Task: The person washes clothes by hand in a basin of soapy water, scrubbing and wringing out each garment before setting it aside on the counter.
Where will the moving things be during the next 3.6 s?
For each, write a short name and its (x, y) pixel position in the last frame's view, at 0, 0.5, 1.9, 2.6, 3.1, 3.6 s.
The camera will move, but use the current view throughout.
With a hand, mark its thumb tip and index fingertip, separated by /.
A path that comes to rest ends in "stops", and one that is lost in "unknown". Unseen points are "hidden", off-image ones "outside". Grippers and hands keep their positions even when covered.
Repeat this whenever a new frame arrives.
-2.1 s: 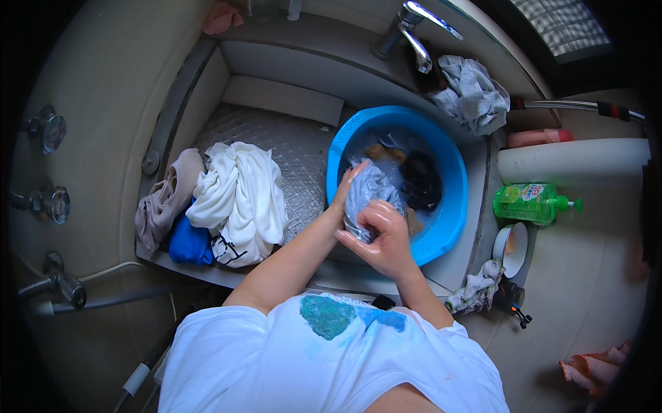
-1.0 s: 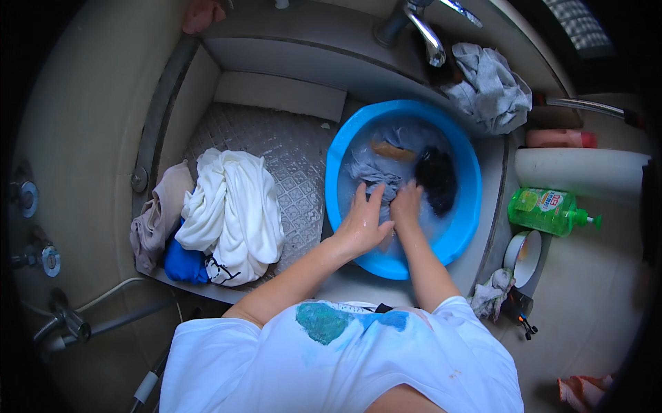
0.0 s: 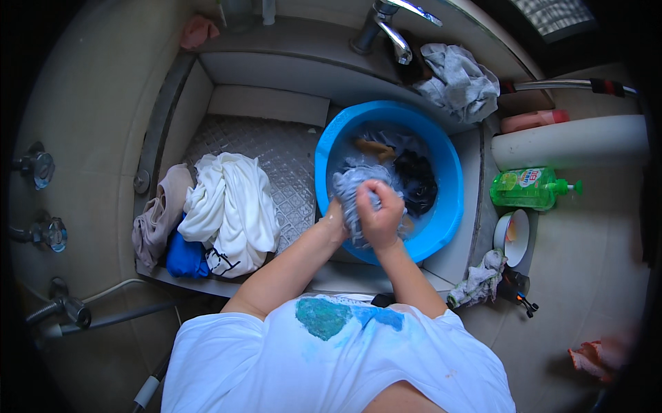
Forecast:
grey-blue garment: (359, 194) (387, 182) (373, 168) (374, 195) (381, 191) (372, 172)
left hand: (359, 176)/(375, 181) (387, 198)/(387, 191) (373, 226)/(366, 211) (359, 165)/(364, 171) (373, 184)/(375, 180) (371, 204)/(362, 171)
right hand: (356, 196)/(360, 192) (427, 174)/(415, 191) (376, 188)/(383, 178) (386, 229)/(385, 213) (403, 169)/(410, 175) (394, 189)/(408, 170)

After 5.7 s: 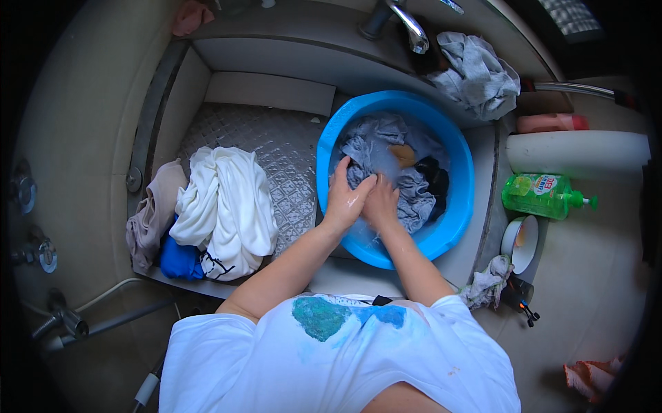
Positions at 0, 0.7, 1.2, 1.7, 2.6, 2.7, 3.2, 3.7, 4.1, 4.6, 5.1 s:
grey-blue garment: (388, 170) (396, 173) (432, 212) (407, 201) (396, 217) (400, 218) (404, 208) (324, 91) (251, 138) stops
tan garment: (401, 155) (401, 155) (401, 155) (401, 155) (401, 155) (401, 155) (401, 155) (401, 155) (401, 155) (401, 155) (381, 165)
left hand: (371, 180)/(348, 160) (370, 167)/(350, 150) (387, 170)/(405, 176) (400, 205)/(398, 186) (407, 223)/(403, 211) (407, 226)/(403, 214) (412, 225)/(409, 199) (392, 184)/(389, 176) (403, 238)/(405, 221) (382, 237)/(380, 219) (364, 163)/(380, 165)
right hand: (357, 197)/(371, 175) (417, 202)/(421, 179) (470, 244)/(491, 197) (446, 185)/(416, 167) (403, 189)/(388, 183) (401, 191)/(387, 185) (387, 190)/(384, 178) (366, 114)/(362, 85) (275, 185)/(267, 154) (399, 174)/(410, 161) (359, 220)/(381, 224)

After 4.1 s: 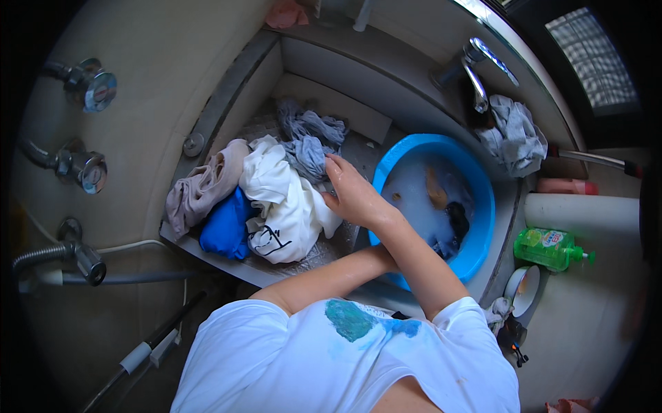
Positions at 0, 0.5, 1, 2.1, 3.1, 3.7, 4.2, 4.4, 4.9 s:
tan garment: (435, 190) (435, 190) (423, 195) (426, 218) (419, 223) (422, 221) (419, 221) (444, 218) (438, 219)
left hand: (424, 264)/(427, 249) (404, 260)/(405, 244) (406, 191)/(417, 196) (424, 254)/(437, 241) (413, 210)/(413, 199) (409, 195)/(416, 188) (416, 193)/(421, 185) (410, 187)/(411, 185) (405, 192)/(403, 189)
right hand: (325, 191)/(325, 162) (423, 209)/(435, 199) (398, 238)/(413, 245) (442, 198)/(417, 193) (442, 208)/(437, 213) (430, 221)/(437, 197) (434, 210)/(432, 205) (520, 222)/(518, 218) (482, 239)/(489, 236)

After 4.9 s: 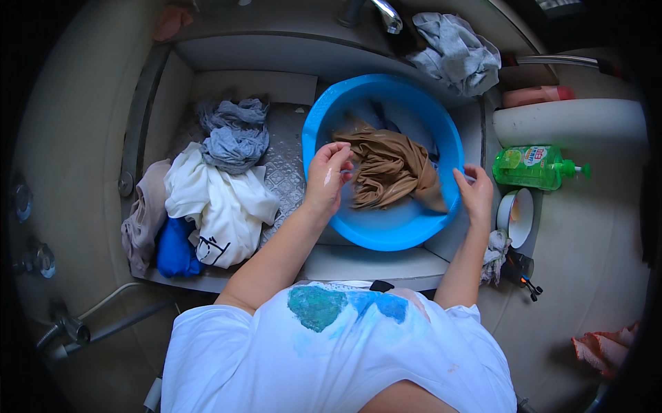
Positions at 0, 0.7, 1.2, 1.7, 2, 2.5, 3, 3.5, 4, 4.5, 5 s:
tan garment: (393, 168) (359, 185) (392, 195) (396, 157) (384, 160) (366, 166) (360, 154) (405, 157) (376, 179) (374, 165) (389, 170)
left hand: (348, 149)/(347, 147) (348, 153)/(376, 162) (394, 206)/(403, 180) (343, 137)/(356, 136) (353, 151)/(355, 159) (359, 168)/(351, 158) (352, 157)/(360, 153) (373, 163)/(348, 126) (349, 137)/(366, 136) (330, 134)/(351, 131) (313, 131)/(335, 134)
right hand: (456, 175)/(465, 170) (320, 227)/(340, 224) (411, 141)/(394, 145) (451, 138)/(428, 124) (402, 164)/(406, 144) (381, 140)/(385, 128) (357, 166)/(374, 154) (478, 138)/(457, 131) (424, 158)/(428, 157) (429, 167)/(423, 161) (478, 167)/(471, 159)

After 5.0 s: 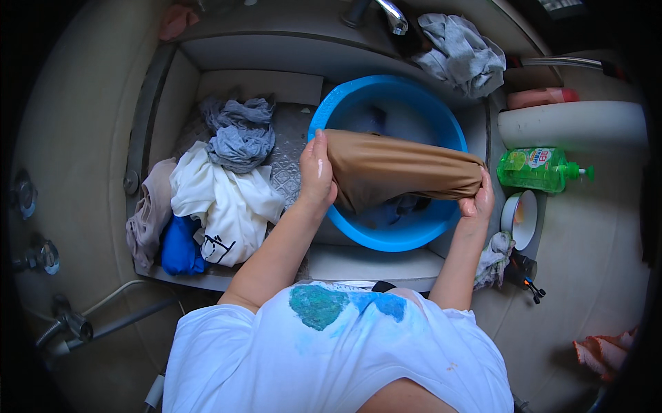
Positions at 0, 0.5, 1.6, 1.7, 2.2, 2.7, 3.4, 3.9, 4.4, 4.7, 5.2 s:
tan garment: (393, 170) (370, 175) (388, 175) (393, 165) (366, 189) (364, 167) (396, 159) (404, 167) (370, 153) (359, 187) (388, 166)
left hand: (318, 131)/(339, 134) (353, 141)/(368, 148) (399, 182)/(400, 174) (392, 184)/(383, 166) (361, 161)/(351, 145) (334, 143)/(347, 141) (391, 180)/(389, 169) (358, 151)/(360, 142) (350, 146)/(338, 142) (356, 148)/(360, 148) (382, 169)/(372, 156)
right hand: (482, 168)/(475, 160) (328, 230)/(327, 216) (415, 130)/(420, 135) (435, 131)/(439, 138) (364, 150)/(371, 145) (377, 160)/(375, 159) (424, 164)/(427, 160) (361, 166)/(363, 143) (378, 180)/(387, 168) (335, 235)/(351, 229) (430, 148)/(430, 155)

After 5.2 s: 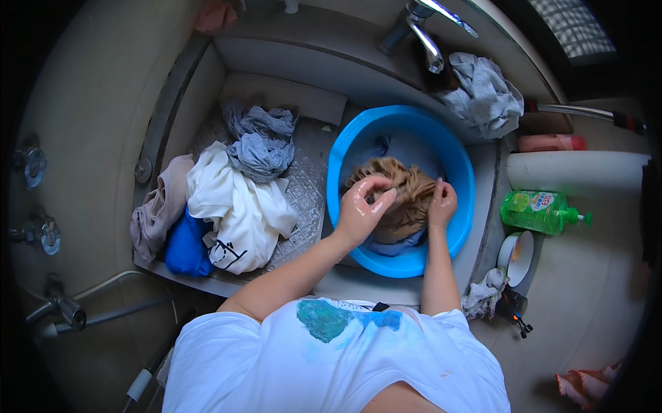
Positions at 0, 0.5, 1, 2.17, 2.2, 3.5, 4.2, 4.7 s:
tan garment: (399, 194) (384, 174) (393, 193) (403, 175) (399, 176) (373, 212) (377, 169) (379, 156)
left hand: (395, 197)/(387, 183) (387, 195)/(382, 180) (381, 181)/(373, 171) (379, 185)/(374, 168) (374, 180)/(370, 163) (381, 187)/(395, 186) (381, 207)/(375, 176) (393, 214)/(387, 189)
right hand: (439, 180)/(438, 187) (380, 185)/(392, 169) (404, 189)/(409, 180) (431, 180)/(443, 170) (420, 181)/(433, 165) (375, 209)/(379, 205) (382, 185)/(404, 159) (402, 182)/(411, 170)

